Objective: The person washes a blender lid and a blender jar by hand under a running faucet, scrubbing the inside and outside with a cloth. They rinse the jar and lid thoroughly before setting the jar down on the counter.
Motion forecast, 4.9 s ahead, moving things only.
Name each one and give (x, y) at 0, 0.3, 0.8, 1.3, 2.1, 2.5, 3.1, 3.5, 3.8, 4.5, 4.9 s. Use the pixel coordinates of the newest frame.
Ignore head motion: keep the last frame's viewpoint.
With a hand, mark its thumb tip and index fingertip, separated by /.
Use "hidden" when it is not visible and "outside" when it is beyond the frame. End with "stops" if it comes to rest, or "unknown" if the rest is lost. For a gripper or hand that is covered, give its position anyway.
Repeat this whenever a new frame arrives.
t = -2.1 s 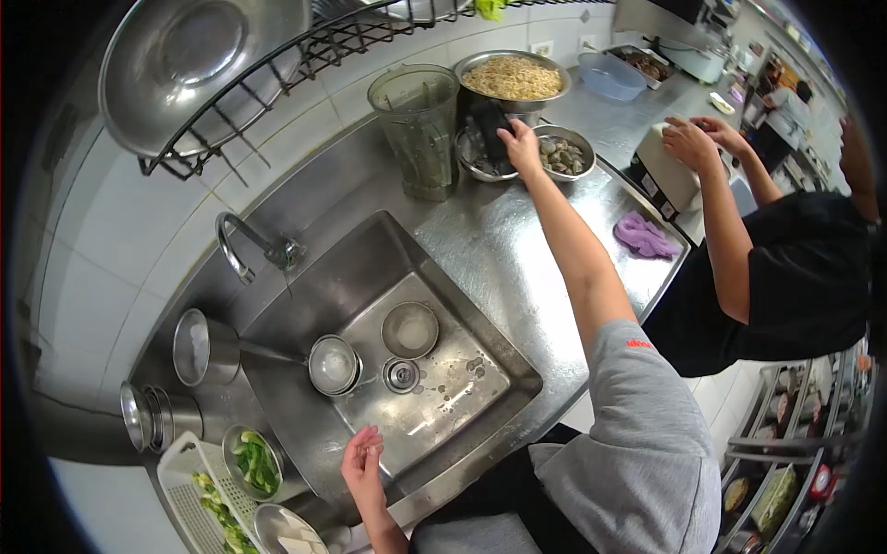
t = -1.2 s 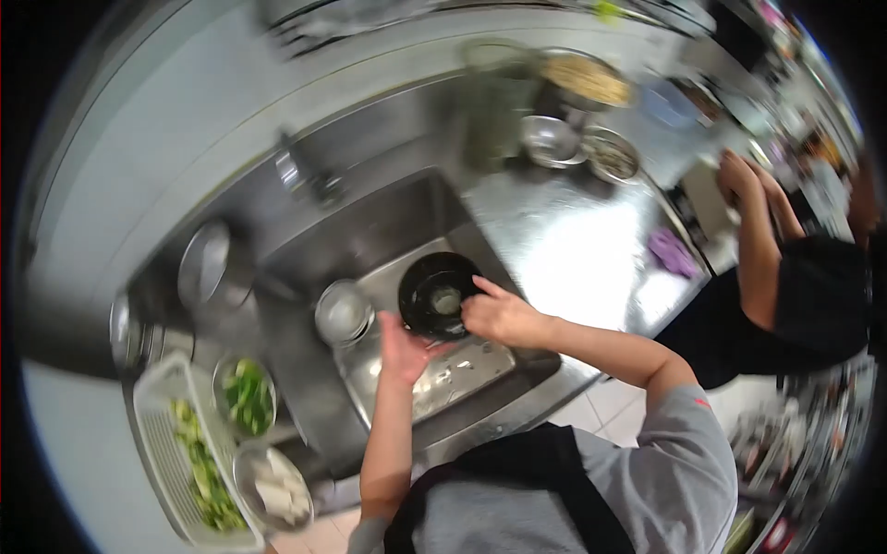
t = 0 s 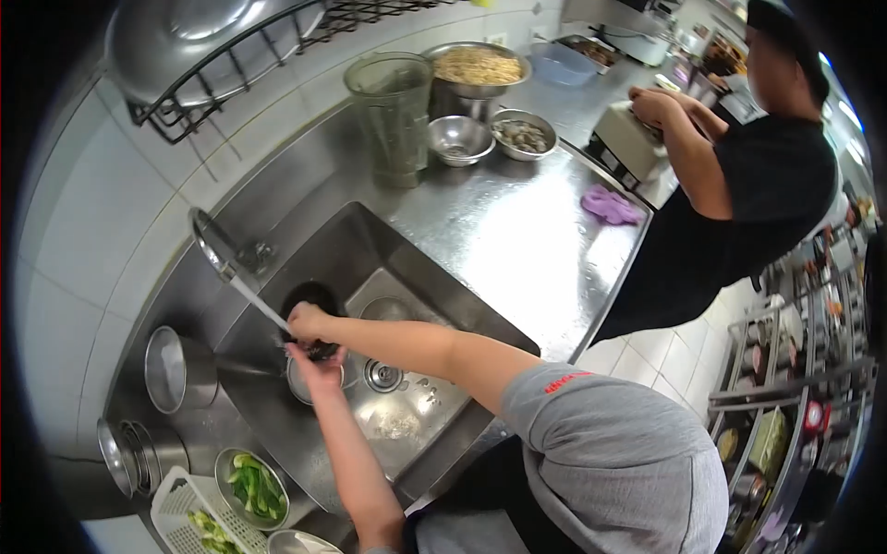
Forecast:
black blender lid: (313, 316) (301, 362) (301, 345) (332, 349) (331, 337) (305, 344) (301, 362) (306, 370) (310, 368) (327, 366) (335, 329)
left hand: (285, 343)/(303, 329) (272, 374)/(288, 362) (322, 331)/(329, 326) (303, 346)/(296, 338) (301, 357)/(328, 343) (276, 349)/(290, 333) (287, 374)/(293, 354) (296, 383)/(303, 363) (293, 379)/(299, 362) (296, 374)/(306, 356) (307, 316)/(315, 309)
right hand: (287, 330)/(287, 330) (287, 337)/(283, 323) (308, 334)/(291, 335) (302, 347)/(290, 344) (321, 315)/(319, 300) (332, 361)/(299, 340) (280, 353)/(278, 333) (296, 369)/(280, 342) (296, 358)/(286, 334) (298, 317)/(296, 327) (308, 334)/(308, 313)

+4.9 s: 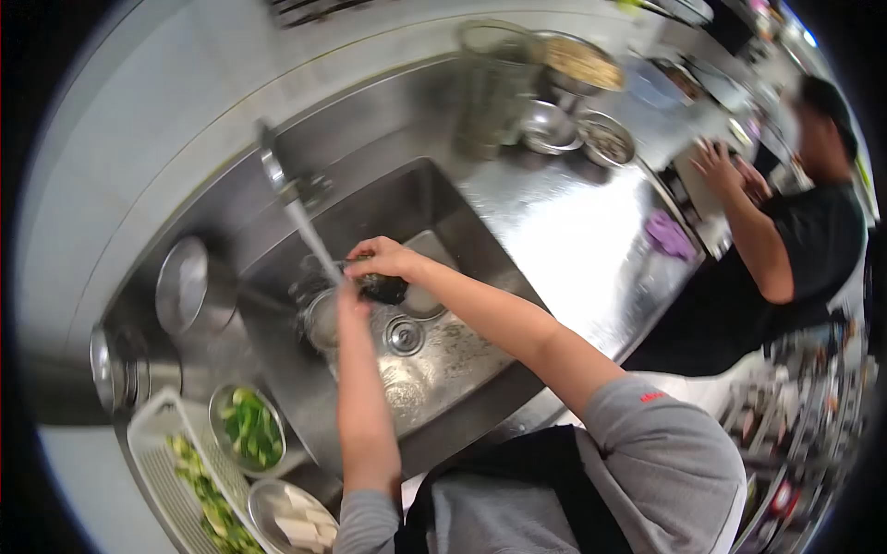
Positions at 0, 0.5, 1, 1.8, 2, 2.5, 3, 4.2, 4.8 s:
black blender lid: (378, 281) (335, 328) (364, 310) (291, 317) (315, 328) (381, 315) (389, 321) (548, 232) (649, 192)
clear blender lid cap: hidden hidden (353, 297) (330, 290) (334, 286) (380, 312) (391, 327) (557, 243) hidden
left hand: (350, 261)/(359, 256) (318, 318)/(312, 313) (329, 292)/(341, 278) (326, 339)/(315, 323) (328, 338)/(317, 329) (362, 331)/(379, 309) (363, 336)/(381, 314) (562, 258)/(561, 230) (485, 220)/(482, 210)
right hand: (353, 280)/(356, 258) (331, 274)/(340, 262) (329, 289)/(331, 277) (327, 257)/(321, 271) (333, 271)/(338, 267) (394, 318)/(379, 284) (422, 323)/(388, 289) (573, 250)/(557, 226) (658, 203)/(643, 209)

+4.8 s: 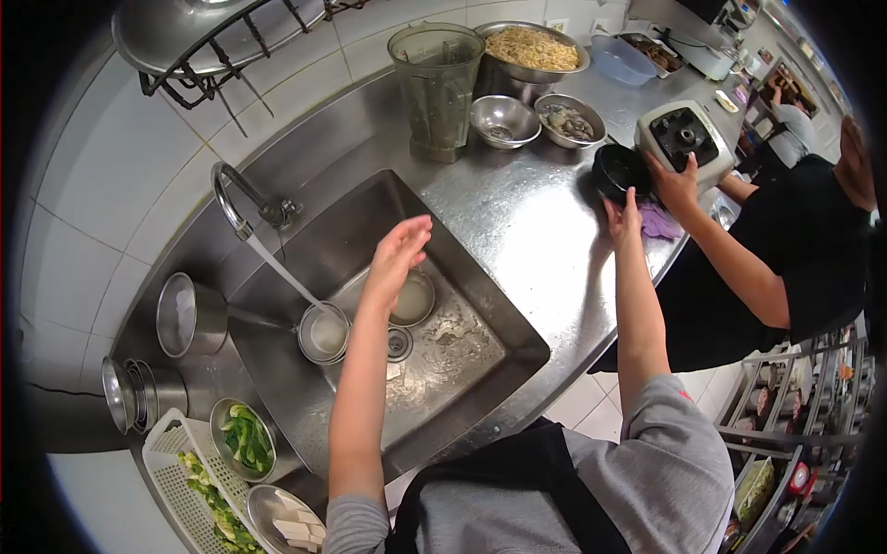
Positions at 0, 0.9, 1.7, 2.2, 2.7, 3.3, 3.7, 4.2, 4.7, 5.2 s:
clear blender jar: (437, 91) (362, 261) (327, 303) (320, 316) (334, 309) (348, 319) (328, 337) (320, 314) (295, 308) (340, 314)
left hand: (425, 230)/(427, 219) (310, 264)/(319, 284) (290, 306)/(300, 329) (260, 349)/(282, 354) (307, 349)/(299, 341) (296, 323)/(316, 322) (309, 327)/(332, 339) (308, 327)/(315, 346) (292, 333)/(295, 346) (298, 289)/(296, 311)
right hand: (632, 185)/(619, 193) (455, 175)/(450, 167) (263, 262)/(275, 257) (308, 249)/(319, 246) (289, 286)/(313, 268) (328, 309)/(327, 281) (274, 286)/(288, 271) (258, 284)/(275, 292) (298, 287)/(298, 280) (285, 290)/(304, 279)

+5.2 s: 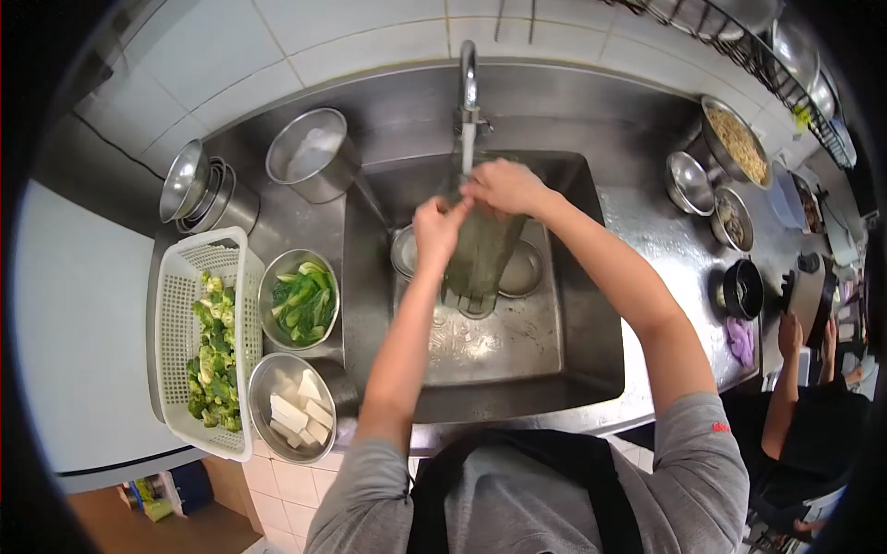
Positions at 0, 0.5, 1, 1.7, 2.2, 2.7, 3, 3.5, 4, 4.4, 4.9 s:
clear blender jar: (481, 247) (492, 254) (453, 263) (468, 253) (415, 257) (403, 249) (417, 250) (484, 278) (475, 264) (472, 266) (461, 257)
pale blue scrubbing cloth: (312, 151) (312, 151) (312, 151) (312, 151) (308, 152) (315, 135) (429, 198) (470, 264) (487, 258) (503, 253) (514, 245)
left hand: (471, 200)/(451, 217) (516, 220)/(519, 210) (458, 212)/(446, 231) (451, 203)/(442, 225) (430, 265)/(424, 284) (411, 253)/(410, 273) (414, 247)/(411, 264) (508, 322)/(478, 316) (486, 284)/(457, 282) (467, 267)/(436, 267) (481, 267)/(454, 271)
right hand: (463, 192)/(481, 196) (551, 227)/(544, 238) (459, 202)/(465, 218) (469, 204)/(492, 195) (306, 137)/(310, 129) (315, 144)/(315, 126) (427, 201)/(407, 174) (472, 282)/(462, 270) (474, 271)/(472, 267) (527, 261)/(514, 258) (501, 239)/(497, 238)

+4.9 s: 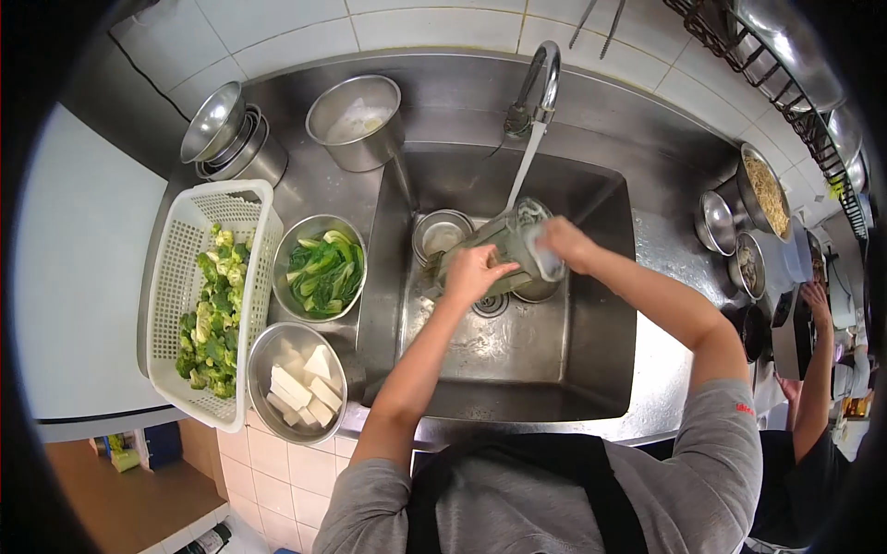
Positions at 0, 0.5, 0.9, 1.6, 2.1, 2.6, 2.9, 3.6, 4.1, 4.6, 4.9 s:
clear blender jar: (499, 253) (501, 242) (494, 222) (520, 239) (515, 236) (486, 246) (508, 220) (490, 207) (511, 246) (509, 258) (501, 258)
pale blue scrubbing cloth: (545, 251) (416, 127) (355, 119) stops
left hand: (518, 267)/(489, 266) (505, 235)/(493, 245) (507, 224)/(490, 238) (510, 190)/(500, 207) (566, 194)/(554, 187) (484, 187)/(466, 200) (505, 206)/(487, 228) (477, 191)/(464, 216) (519, 184)/(507, 196) (544, 214)/(549, 208) (540, 203)/(536, 197)
right hand: (539, 243)/(534, 240) (429, 111)/(422, 110) (482, 164)/(485, 187) (522, 177)/(535, 184) (579, 222)/(571, 240) (503, 166)/(513, 186) (466, 145)/(492, 183) (498, 186)/(511, 173) (537, 192)/(551, 198) (572, 239)/(567, 257) (559, 226)/(557, 241)

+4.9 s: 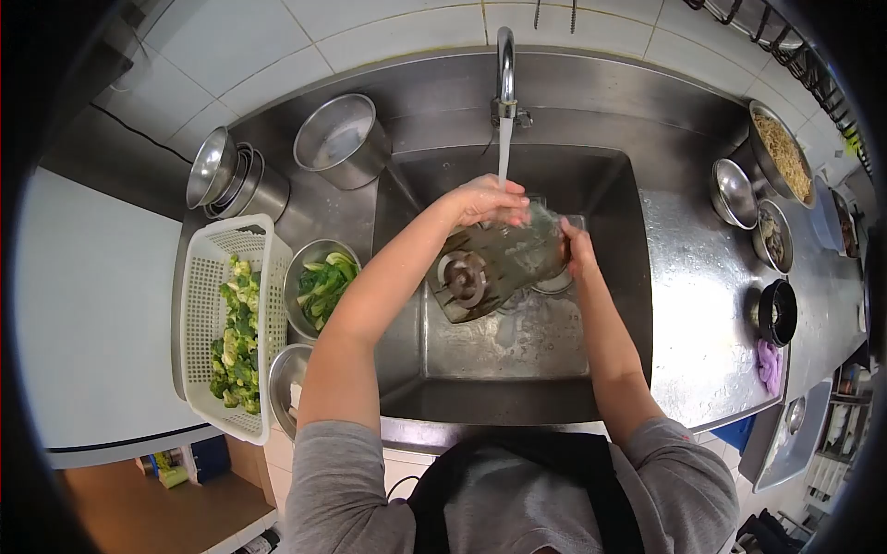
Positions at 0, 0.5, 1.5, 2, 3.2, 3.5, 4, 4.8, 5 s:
clear blender jar: (502, 259) (485, 241) (528, 327) (551, 314) (476, 287) (487, 298) (522, 312) (501, 311) (491, 305)
purple cloth: (769, 366) (769, 366) (769, 366) (759, 368) (597, 227) (680, 285) (718, 317) stops
left hand: (528, 200)/(528, 192) (459, 228)/(451, 247) (562, 289)/(538, 289) (586, 266)/(552, 269) (382, 282)/(415, 287) (383, 305)/(407, 309) (416, 296)/(426, 289) (428, 318)/(433, 315) (422, 322)/(440, 320)
right hand: (563, 217)/(562, 233) (473, 206)/(488, 202) (627, 193)/(629, 175) (753, 390)/(763, 371) (613, 240)/(600, 223) (694, 282)/(688, 263) (589, 313)/(576, 297) (568, 309)/(556, 291) (575, 321)/(565, 308)

